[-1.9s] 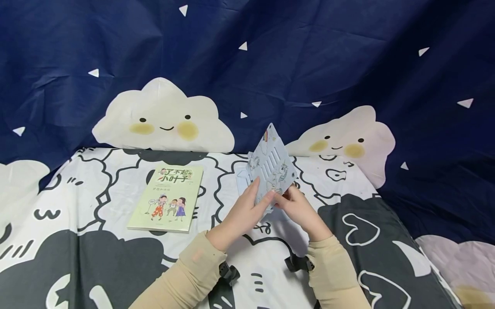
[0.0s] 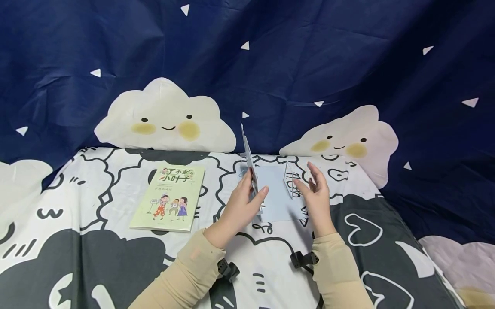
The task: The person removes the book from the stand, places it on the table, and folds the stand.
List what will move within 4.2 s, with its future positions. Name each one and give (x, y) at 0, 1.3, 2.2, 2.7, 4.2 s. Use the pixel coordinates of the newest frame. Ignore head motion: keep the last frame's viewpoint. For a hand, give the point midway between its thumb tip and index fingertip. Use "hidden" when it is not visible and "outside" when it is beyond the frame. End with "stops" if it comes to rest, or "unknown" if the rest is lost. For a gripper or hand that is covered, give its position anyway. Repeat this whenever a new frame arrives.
right hand: (307, 171) (301, 186) (293, 190) stops

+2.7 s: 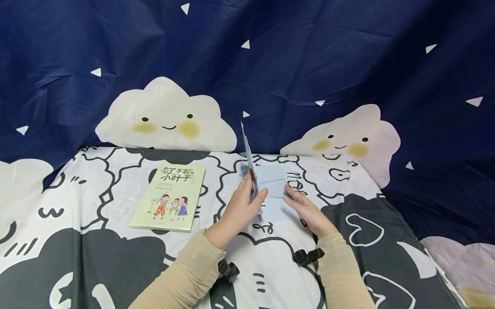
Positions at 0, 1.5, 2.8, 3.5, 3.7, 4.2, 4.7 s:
light blue folding book stand: (259, 180) (256, 182) (259, 171) (269, 171) (269, 171) (273, 175) (276, 177)
left hand: (264, 178) (253, 169) (266, 184) (271, 194) (271, 195) (275, 199) (278, 202)
right hand: (290, 191) (293, 190) (285, 174) (288, 169) (289, 169) (298, 169) (304, 168)

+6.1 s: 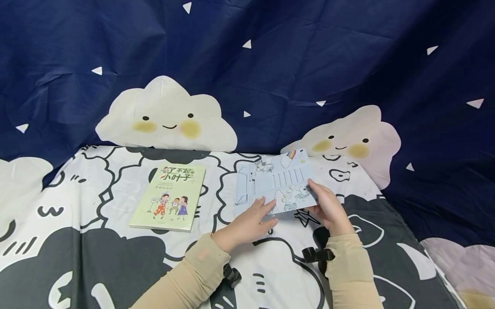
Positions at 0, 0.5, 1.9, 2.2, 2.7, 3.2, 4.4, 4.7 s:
right hand: (310, 182) (313, 185) (315, 190) (315, 191) (316, 193) stops

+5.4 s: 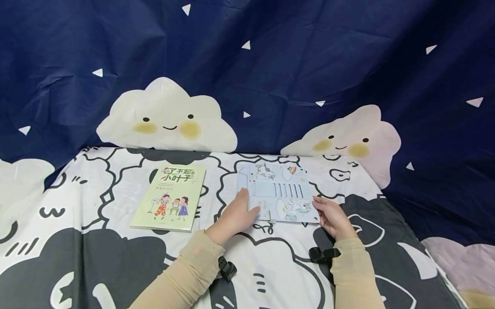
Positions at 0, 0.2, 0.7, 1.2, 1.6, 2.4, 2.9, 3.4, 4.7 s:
left hand: (257, 197) (258, 199) (266, 209) (266, 211) (267, 212) (270, 209) (272, 207) (276, 177) unknown

